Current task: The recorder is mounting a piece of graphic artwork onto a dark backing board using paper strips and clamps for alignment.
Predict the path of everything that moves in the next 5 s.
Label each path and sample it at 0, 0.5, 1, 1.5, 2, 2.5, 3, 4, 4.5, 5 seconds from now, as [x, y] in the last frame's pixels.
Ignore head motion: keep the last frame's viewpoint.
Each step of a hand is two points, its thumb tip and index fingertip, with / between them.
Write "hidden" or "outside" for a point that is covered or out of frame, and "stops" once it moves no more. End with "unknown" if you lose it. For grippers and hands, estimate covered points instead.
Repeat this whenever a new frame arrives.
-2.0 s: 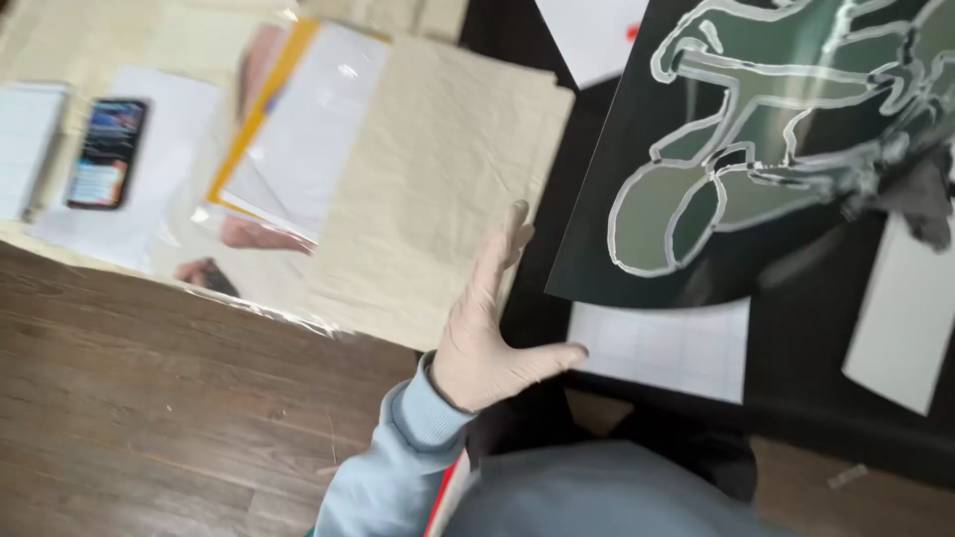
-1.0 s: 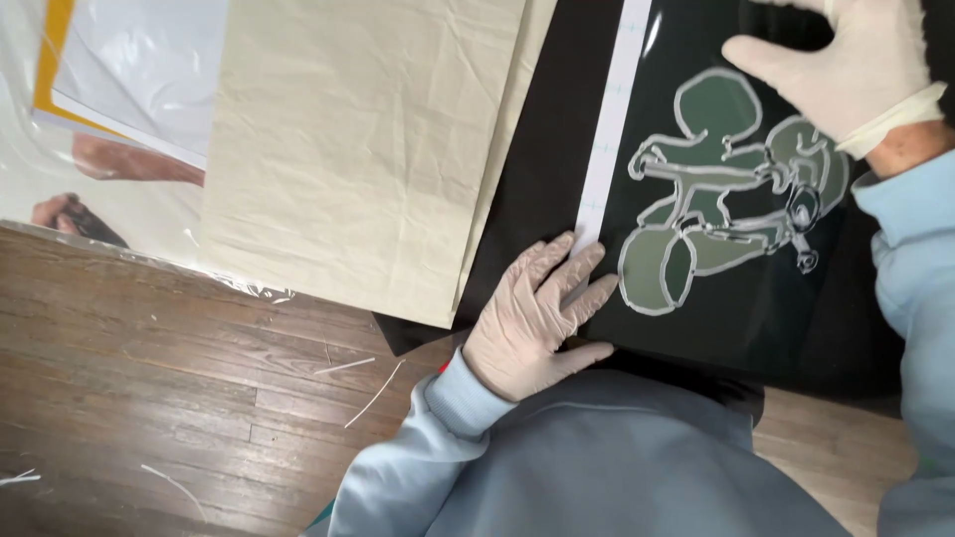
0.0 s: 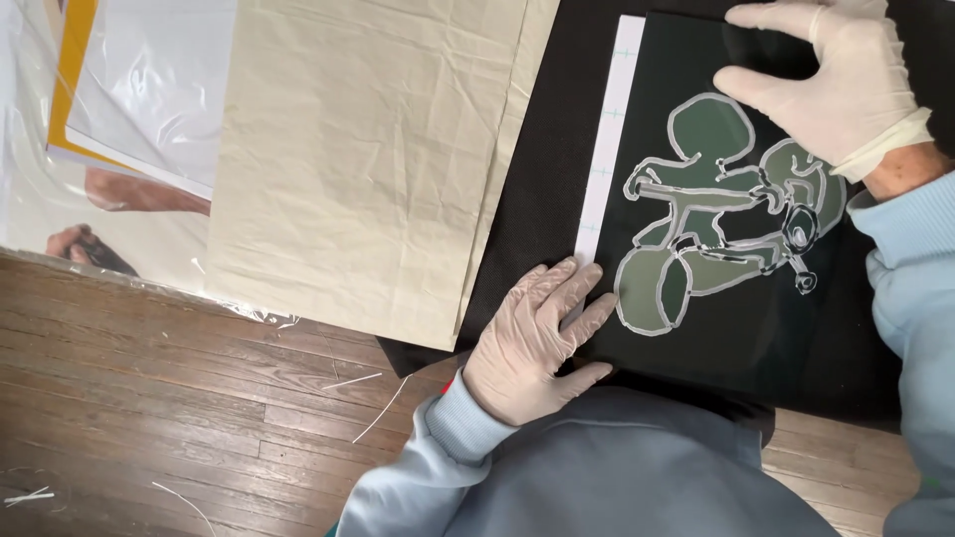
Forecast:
dark green glossy artwork print: [721, 206] [732, 208] [716, 210] [710, 209] [705, 222] [696, 215] [697, 222] [699, 258] [700, 263] [711, 216]
left hand: [607, 369]/[615, 290] [598, 362]/[613, 289] [594, 353]/[609, 283] [590, 351]/[595, 281] [591, 352]/[596, 284] [591, 345]/[597, 282] [588, 345]/[597, 282] [582, 344]/[600, 279] [581, 346]/[603, 287] [584, 343]/[611, 280]
right hand: [736, 88]/[753, 34] [849, 231]/[889, 187] [743, 395]/[748, 336] [741, 380]/[741, 338] [742, 379]/[753, 344] [746, 383]/[748, 344] [755, 382]/[750, 345] [751, 372]/[759, 336] [757, 379]/[765, 343] [751, 383]/[767, 343]

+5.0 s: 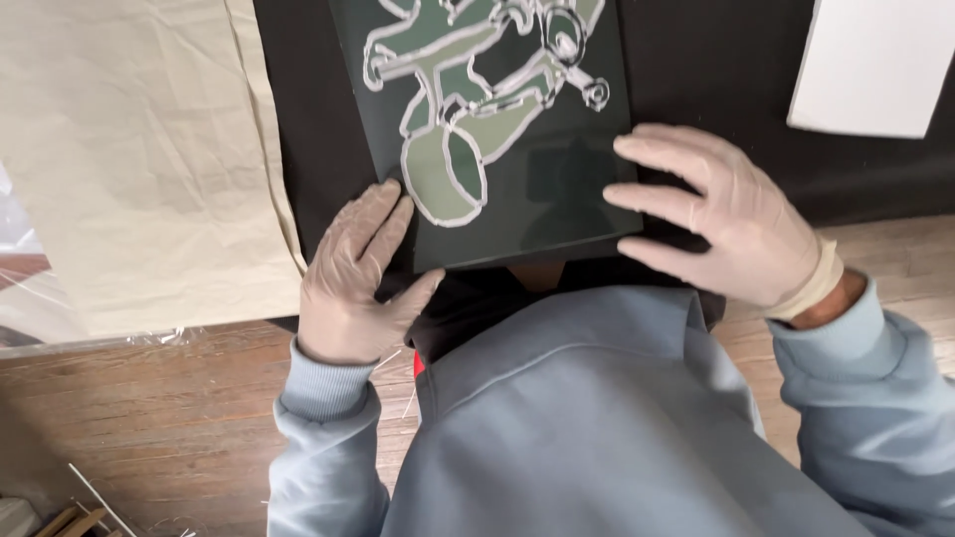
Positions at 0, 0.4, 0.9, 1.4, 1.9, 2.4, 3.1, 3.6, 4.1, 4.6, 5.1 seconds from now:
dark green glossy artwork print: [483, 87] [478, 52] [476, 51] [447, 43] [441, 118] [452, 144] [428, 144] outside outside outside outside
white board with grid-printed liner: [510, 118] [510, 118] [510, 118] [510, 118] [510, 118] [510, 118] [510, 118] [510, 118] [510, 118] [510, 118] [508, 74]
left hand: [438, 273]/[406, 201] [438, 276]/[409, 201] [438, 277]/[405, 203] [413, 184]/[376, 152] [420, 181]/[333, 119] [430, 185]/[350, 128] [370, 175]/[312, 112] outside outside [267, 185]/[204, 76] [484, 307]/[454, 223]
right hand: [627, 244]/[611, 195] [623, 248]/[618, 203] [621, 257]/[613, 205] [604, 219]/[624, 203] [599, 232]/[598, 164] [598, 218]/[603, 145] [618, 169]/[620, 62] outside outside outside [606, 275]/[593, 217]

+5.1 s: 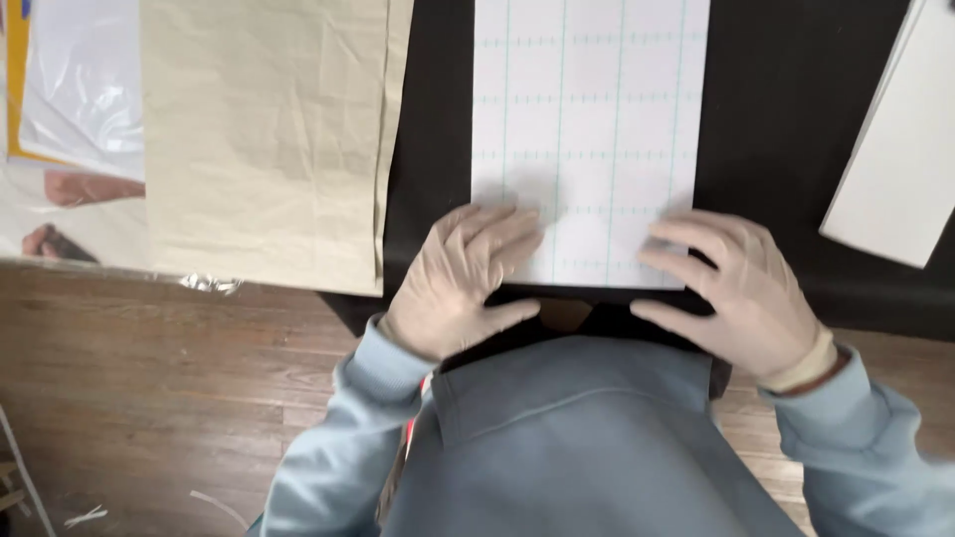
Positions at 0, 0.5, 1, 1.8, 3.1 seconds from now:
white board with grid-printed liner: [586, 127] [594, 140] [597, 139] [596, 116] [625, 113]
left hand: [533, 312]/[534, 230] [546, 295]/[543, 220] [559, 290]/[543, 220] [556, 293]/[540, 221] [497, 245]/[451, 172]
right hand: [644, 309]/[647, 256] [633, 300]/[638, 256] [626, 300]/[638, 253] [626, 299]/[636, 252] [665, 249]/[716, 198]

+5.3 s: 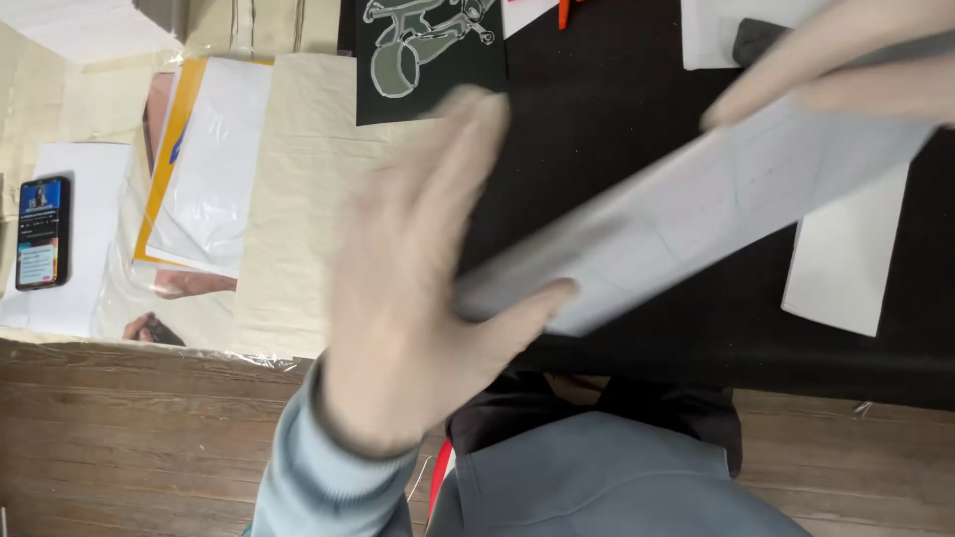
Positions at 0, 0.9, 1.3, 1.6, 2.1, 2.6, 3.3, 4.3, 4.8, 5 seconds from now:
white board with grid-printed liner: [716, 201] [591, 217] [600, 220] [594, 221] stops
left hand: [542, 267]/[474, 123] [520, 262]/[491, 213] [564, 356]/[555, 276] [574, 359]/[564, 282] [574, 359]/[570, 287] [568, 364]/[571, 292] stops
right hand: [816, 112]/[759, 101] [628, 369]/[610, 327] [640, 351]/[629, 324] [628, 360]/[626, 317] stops

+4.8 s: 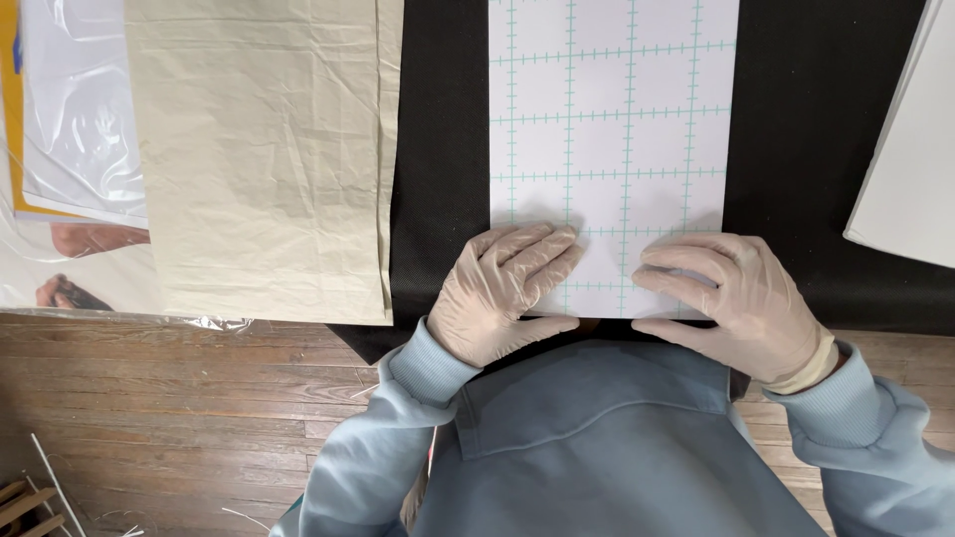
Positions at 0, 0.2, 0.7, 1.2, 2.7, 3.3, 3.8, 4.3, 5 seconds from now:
left hand: [575, 324]/[577, 244] [575, 324]/[577, 245] [574, 328]/[577, 244] [585, 322]/[579, 238] [581, 331]/[577, 241] [582, 330]/[578, 238] [578, 330]/[572, 239] [634, 407]/[653, 377] [624, 400]/[612, 322]
right hand: [643, 325]/[641, 276] [644, 324]/[643, 277] [643, 325]/[641, 278] [642, 324]/[640, 269] [649, 330]/[644, 274] [651, 314]/[647, 288] [652, 306]/[655, 287] [655, 300]/[658, 281] [659, 301]/[667, 281]

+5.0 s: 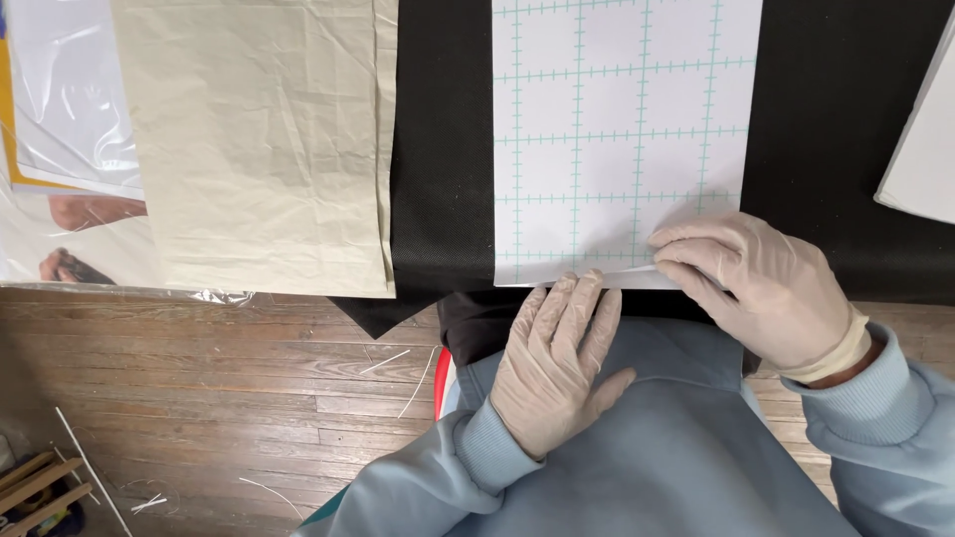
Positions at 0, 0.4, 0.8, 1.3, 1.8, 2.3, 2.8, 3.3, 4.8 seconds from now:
left hand: [628, 377]/[614, 296] [631, 371]/[612, 280] [636, 364]/[614, 270] [617, 352]/[613, 266] [618, 343]/[610, 262] [619, 342]/[609, 262] [626, 343]/[606, 261] [629, 349]/[604, 261] [561, 288]/[585, 258]
right hand: [665, 273]/[673, 251] [666, 271]/[675, 252] [666, 299]/[667, 274] [620, 348]/[633, 272] [601, 352]/[625, 270] [595, 355]/[625, 269] [595, 357]/[626, 269] [592, 359]/[627, 268] [673, 296]/[641, 267]

